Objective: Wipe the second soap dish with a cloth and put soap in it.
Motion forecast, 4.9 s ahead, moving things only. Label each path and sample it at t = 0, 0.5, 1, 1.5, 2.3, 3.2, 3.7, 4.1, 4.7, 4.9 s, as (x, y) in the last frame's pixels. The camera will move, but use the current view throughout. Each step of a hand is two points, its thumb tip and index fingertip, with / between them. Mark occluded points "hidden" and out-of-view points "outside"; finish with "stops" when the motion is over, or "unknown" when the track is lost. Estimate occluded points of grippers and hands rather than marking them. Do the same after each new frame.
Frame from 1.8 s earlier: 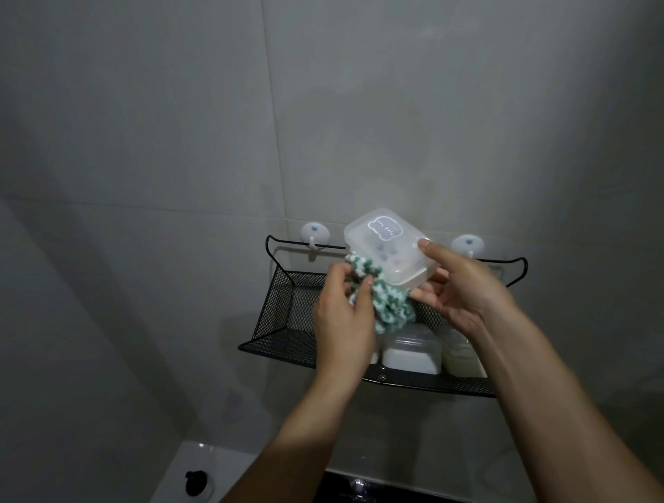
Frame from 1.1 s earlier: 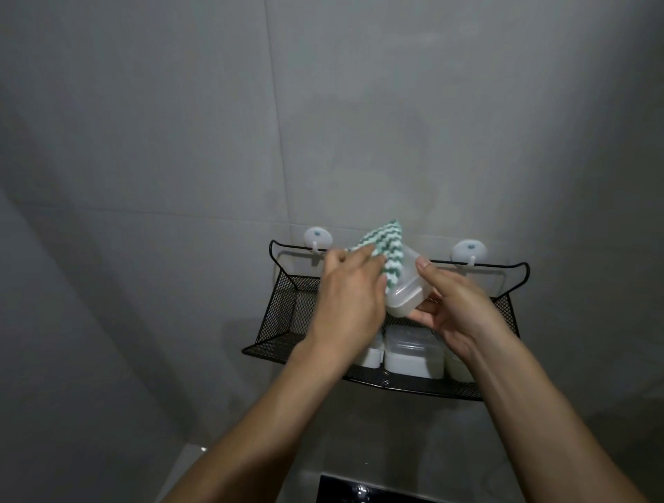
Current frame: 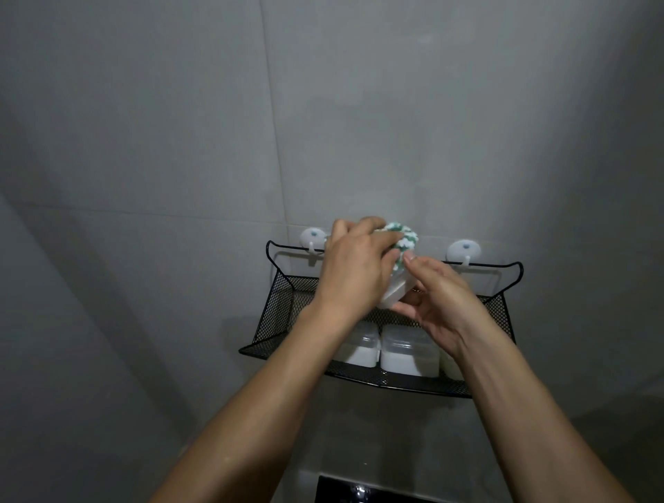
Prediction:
white soap dish with clear hinged lid: (394, 280) (407, 281) (401, 281) (414, 276) (413, 280) (395, 252) (400, 265) (384, 276) (393, 270) (395, 270)
green and white striped cloth: (396, 240) (395, 252) (392, 254) (389, 269) (394, 262) (366, 271) (328, 313) (321, 322) (321, 322) (329, 320)
left hand: (397, 244)/(402, 233) (409, 285)/(407, 241) (381, 276)/(392, 246) (377, 270)/(383, 249) (380, 253)/(396, 236) (349, 265)/(356, 256) (310, 293)/(328, 288) (355, 294)/(355, 245) (337, 283)/(345, 273) (309, 336)/(333, 297)
right hand: (401, 251)/(396, 260) (433, 234)/(395, 250) (414, 246)/(396, 252) (410, 248)/(393, 255) (408, 255)/(396, 254) (409, 257)/(404, 260) (419, 270)/(410, 267) (408, 255)/(396, 268) (395, 281)/(397, 267) (398, 278)/(399, 267)

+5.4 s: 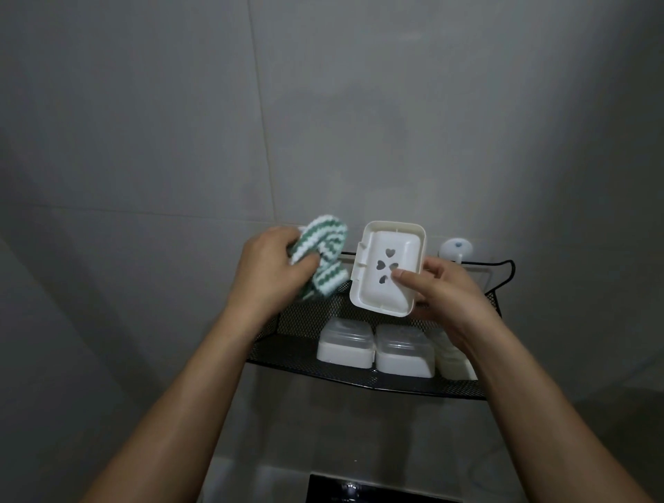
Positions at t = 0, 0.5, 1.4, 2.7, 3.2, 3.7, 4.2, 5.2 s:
white soap dish with clear hinged lid: (388, 268) (377, 264) (378, 270) (385, 253) (394, 246) (391, 246) (398, 242) (401, 251)
green and white striped cloth: (322, 254) (359, 232) (379, 235) (378, 261) (363, 249) (368, 225) (377, 238) (322, 331)
left hand: (314, 252)/(300, 259) (350, 253)/(360, 213) (362, 253)/(396, 231) (357, 278)/(366, 286) (341, 280)/(350, 263) (347, 247)/(365, 212) (362, 248)/(377, 197) (309, 324)/(324, 315)
right hand: (393, 275)/(394, 265) (377, 273)/(377, 250) (388, 260)/(374, 251) (401, 249)/(391, 242) (406, 247)/(399, 240) (405, 249)/(398, 241) (407, 243)/(407, 226) (404, 264)/(418, 227)

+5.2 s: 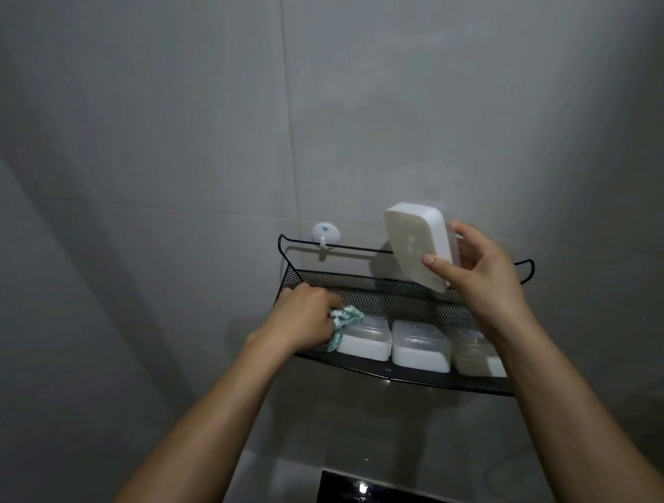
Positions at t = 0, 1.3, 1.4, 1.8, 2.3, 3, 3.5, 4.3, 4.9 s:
white soap dish with clear hinged lid: (420, 246) (365, 281) (369, 280) (371, 283) (398, 274) (388, 264) (399, 264) (382, 237) (385, 240)
green and white striped cloth: (342, 322) (312, 313) (312, 313) (312, 313) (335, 313) (365, 244) (354, 241) (388, 305) (384, 333)
left hand: (329, 315)/(343, 308) (305, 197)/(338, 245) (307, 203)/(337, 245) (313, 200)/(345, 244) (319, 328)/(325, 303) (353, 251)/(359, 238) (375, 273)/(387, 242) (404, 270)/(409, 248) (409, 287)/(410, 281)
right hand: (423, 258)/(438, 223) (403, 314)/(395, 259) (405, 314)/(398, 259) (412, 291)/(393, 276) (434, 288)/(423, 263) (414, 271)/(407, 256) (411, 267)/(401, 251) (412, 258)/(401, 244) (415, 256)/(414, 261)

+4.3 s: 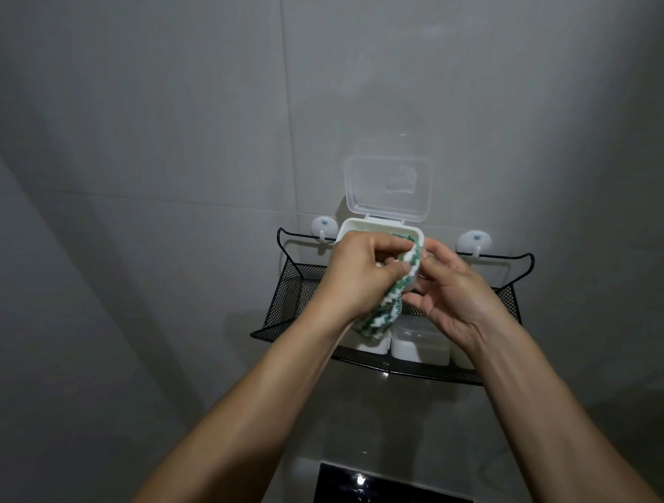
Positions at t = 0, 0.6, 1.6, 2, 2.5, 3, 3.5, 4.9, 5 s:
white soap dish with clear hinged lid: (382, 230) (385, 233) (399, 249) (393, 264) (387, 263) (401, 270) (402, 282) (425, 229) (426, 229)
green and white striped cloth: (388, 299) (384, 326) (359, 337) (341, 315) (337, 309) (333, 324) (317, 312) (330, 294) (331, 273)
left hand: (404, 263)/(409, 241) (409, 280)/(410, 275) (404, 291)/(406, 278) (352, 286)/(357, 277) (374, 258)/(371, 248) (345, 295)/(346, 288) (360, 219)/(356, 209) (319, 289)/(323, 282) (315, 260)/(318, 258)
right hand: (412, 252)/(401, 237) (415, 250)/(414, 254) (414, 252)/(407, 258) (425, 260)/(416, 263) (419, 256)/(414, 261) (429, 256)/(423, 256) (414, 234)/(415, 244) (448, 254)/(433, 251) (449, 253)/(435, 251)

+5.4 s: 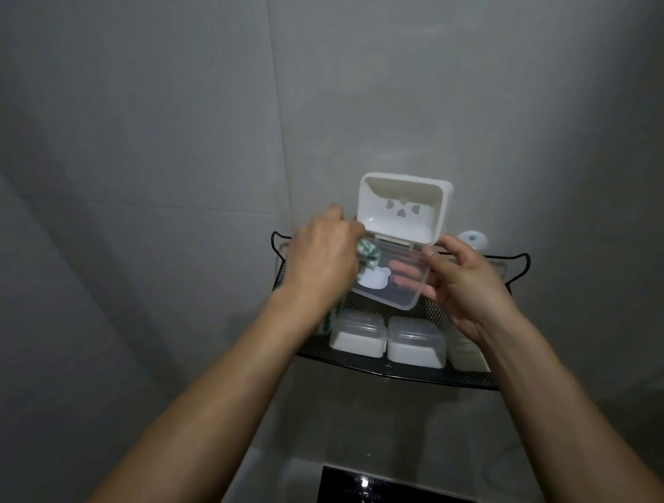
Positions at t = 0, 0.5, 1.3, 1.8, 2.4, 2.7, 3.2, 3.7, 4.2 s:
white soap dish with clear hinged lid: (402, 223) (394, 230) (405, 227) (398, 233) (400, 231) (402, 238) (428, 229) (424, 247) (376, 312)
green and white striped cloth: (365, 254) (367, 266) (399, 302) (320, 306) (317, 324) (317, 313) stops
left hand: (351, 238)/(357, 233) (361, 267)/(348, 264) (387, 282)/(420, 291) (348, 260)/(362, 258) (358, 261)/(354, 262) (339, 266)/(344, 282) (333, 288)/(336, 275) (342, 251)/(348, 252) (342, 228)/(353, 233)
right hand: (423, 250)/(414, 245) (416, 261)/(407, 255) (421, 259)/(408, 243) (417, 265)/(405, 257) (419, 265)/(410, 255) (420, 275)/(407, 263) (435, 271)/(425, 252) (417, 290)/(413, 275) (412, 296)/(405, 295)

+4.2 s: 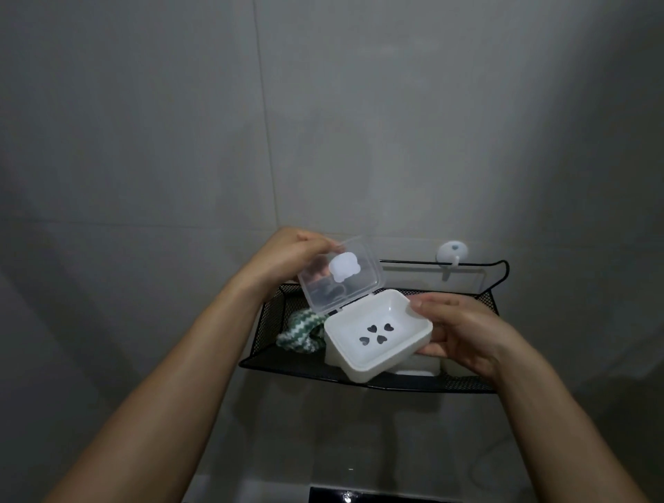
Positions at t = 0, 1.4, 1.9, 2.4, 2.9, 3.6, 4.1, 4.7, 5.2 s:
white soap dish with clear hinged lid: (373, 326) (114, 455) hidden hidden hidden hidden hidden hidden hidden
left hand: (335, 243)/(347, 248) outside unknown
right hand: (407, 307)/(400, 306) (180, 404)/(127, 364) unknown

